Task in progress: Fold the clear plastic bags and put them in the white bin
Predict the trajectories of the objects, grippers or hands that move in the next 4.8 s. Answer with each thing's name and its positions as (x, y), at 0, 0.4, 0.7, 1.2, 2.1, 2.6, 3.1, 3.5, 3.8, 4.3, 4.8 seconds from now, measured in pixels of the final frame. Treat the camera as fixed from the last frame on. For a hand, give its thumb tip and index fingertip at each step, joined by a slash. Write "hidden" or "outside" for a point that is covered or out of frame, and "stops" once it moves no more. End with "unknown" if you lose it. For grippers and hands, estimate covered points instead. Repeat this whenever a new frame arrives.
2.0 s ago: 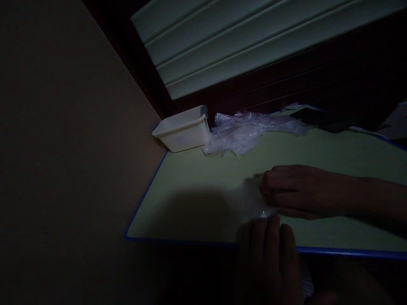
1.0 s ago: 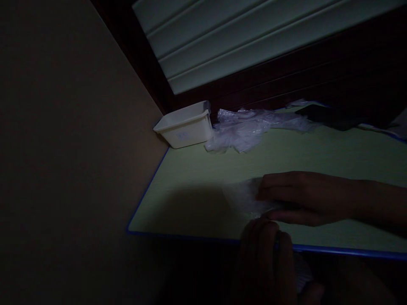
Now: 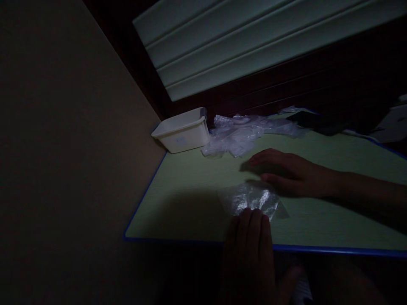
clear plastic bag: (253, 201) (252, 200) (253, 201) (252, 201) (245, 201) (246, 204) (252, 202) (251, 202) (251, 202) (252, 203) (256, 194)
left hand: (298, 265)/(267, 217) (298, 265)/(268, 218) (294, 262)/(268, 218) (290, 258)/(267, 217) (275, 247)/(257, 205) (256, 234)/(231, 192) (253, 237)/(229, 193) (253, 235)/(229, 192) (254, 235)/(229, 192) (256, 237)/(231, 191) (235, 169)/(235, 164)
right hand: (264, 181)/(249, 168) (261, 176)/(251, 163) (264, 177)/(251, 162) (267, 190)/(248, 170) (280, 246)/(246, 192) unknown

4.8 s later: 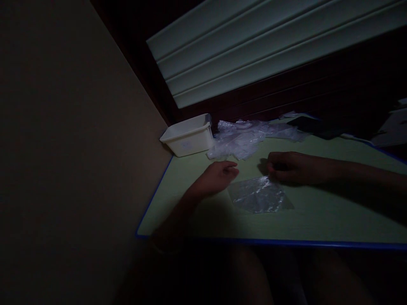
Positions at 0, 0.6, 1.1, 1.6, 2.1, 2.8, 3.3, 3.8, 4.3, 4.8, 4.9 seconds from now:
clear plastic bag: (259, 195) (260, 191) (261, 190) (263, 189) (260, 187) (259, 175) (256, 168) (255, 163) (258, 167) (260, 168) (261, 167)
left hand: (239, 171)/(238, 167) (257, 176)/(256, 179) (239, 182)/(239, 182) (256, 181)/(256, 181) (252, 172)/(252, 169) (253, 168)/(248, 166) (246, 158)/(242, 156) (243, 147)/(257, 154) (251, 158)/(251, 157) (259, 162)/(259, 161) (258, 162)/(257, 161)
right hand: (271, 177)/(272, 175) (264, 171)/(264, 172) (268, 173)/(263, 169) (268, 174)/(262, 169) (268, 172)/(262, 166) (267, 171)/(268, 174) (267, 170)/(268, 170) (273, 170)/(256, 159) (271, 145)/(261, 149) (267, 160)/(263, 167) (268, 158)/(264, 164)

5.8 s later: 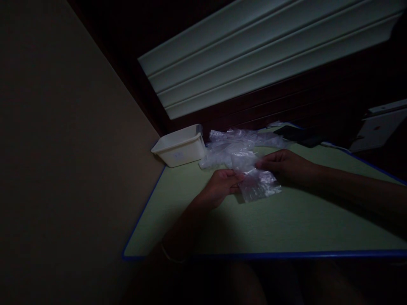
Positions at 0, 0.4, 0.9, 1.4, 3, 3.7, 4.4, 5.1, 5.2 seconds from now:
clear plastic bag: (256, 180) (254, 183) (259, 185) (261, 185) (260, 197) (257, 206) (257, 210) (255, 203) (255, 203)
left hand: (247, 175)/(248, 177) (244, 171)/(246, 172) (244, 171)/(243, 168) (237, 172)/(241, 170) (249, 183)/(245, 183) (251, 189)/(249, 187) (251, 189)/(251, 190) (251, 191)/(253, 190) (250, 192)/(253, 190)

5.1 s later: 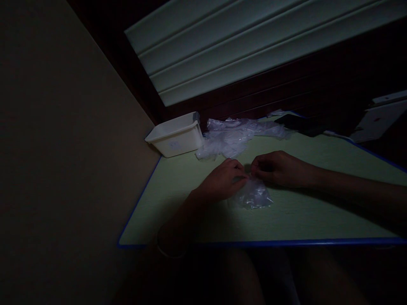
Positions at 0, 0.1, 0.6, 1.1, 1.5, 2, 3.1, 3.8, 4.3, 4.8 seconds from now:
left hand: (248, 181)/(251, 180) (247, 182)/(250, 180) (247, 182)/(257, 180) (242, 182)/(256, 181) (250, 183)/(256, 182) (247, 183)/(252, 180) (229, 179)/(231, 180) (226, 178)/(227, 180) (229, 179)/(229, 181) (232, 172)/(232, 172)
right hand: (254, 174)/(254, 177) (254, 174)/(253, 176) (257, 174)/(253, 167) (264, 196)/(253, 174) (261, 191)/(253, 175) (263, 190)/(257, 193) (259, 192)/(243, 190) stops

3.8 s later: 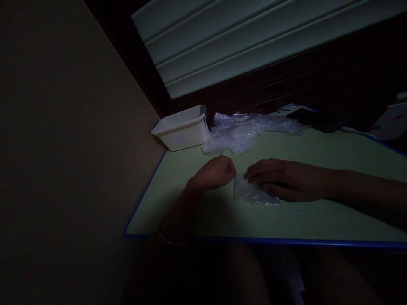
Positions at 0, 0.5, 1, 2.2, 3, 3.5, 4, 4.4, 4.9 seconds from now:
left hand: (232, 173)/(233, 176) (235, 174)/(235, 176) (239, 167)/(239, 167) (245, 163)/(241, 160) (245, 177)/(246, 173) (246, 179)/(249, 178) (249, 184)/(249, 178) (250, 184)/(251, 181) (251, 193)/(253, 184)
right hand: (266, 190)/(249, 186) (266, 190)/(249, 185) (267, 191)/(248, 185) (267, 191)/(252, 187) (268, 186)/(255, 177) (269, 186)/(261, 185) (269, 187)/(261, 188) stops

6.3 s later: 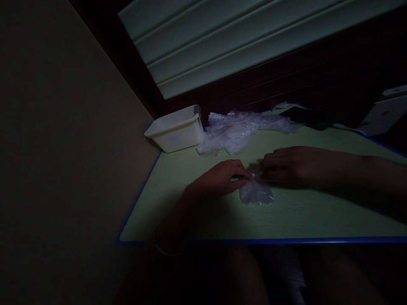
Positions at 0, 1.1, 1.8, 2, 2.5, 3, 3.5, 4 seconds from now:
clear plastic bag: (256, 190) (256, 190) (256, 187) (257, 185) (257, 184) (255, 181) (253, 182) (254, 186)
left hand: (247, 183)/(255, 181) (249, 184)/(254, 184) (248, 183)/(247, 168) (249, 182)/(247, 167) (252, 171)/(249, 171) (254, 169)/(250, 169) (254, 167)/(251, 169) (256, 171)/(253, 171)
right hand: (271, 180)/(269, 185) (268, 180)/(260, 180) (258, 172)/(249, 164) (256, 170)/(249, 162) (255, 168)/(251, 159) (254, 169)/(250, 161) (253, 166)/(258, 170) (254, 170)/(260, 173)

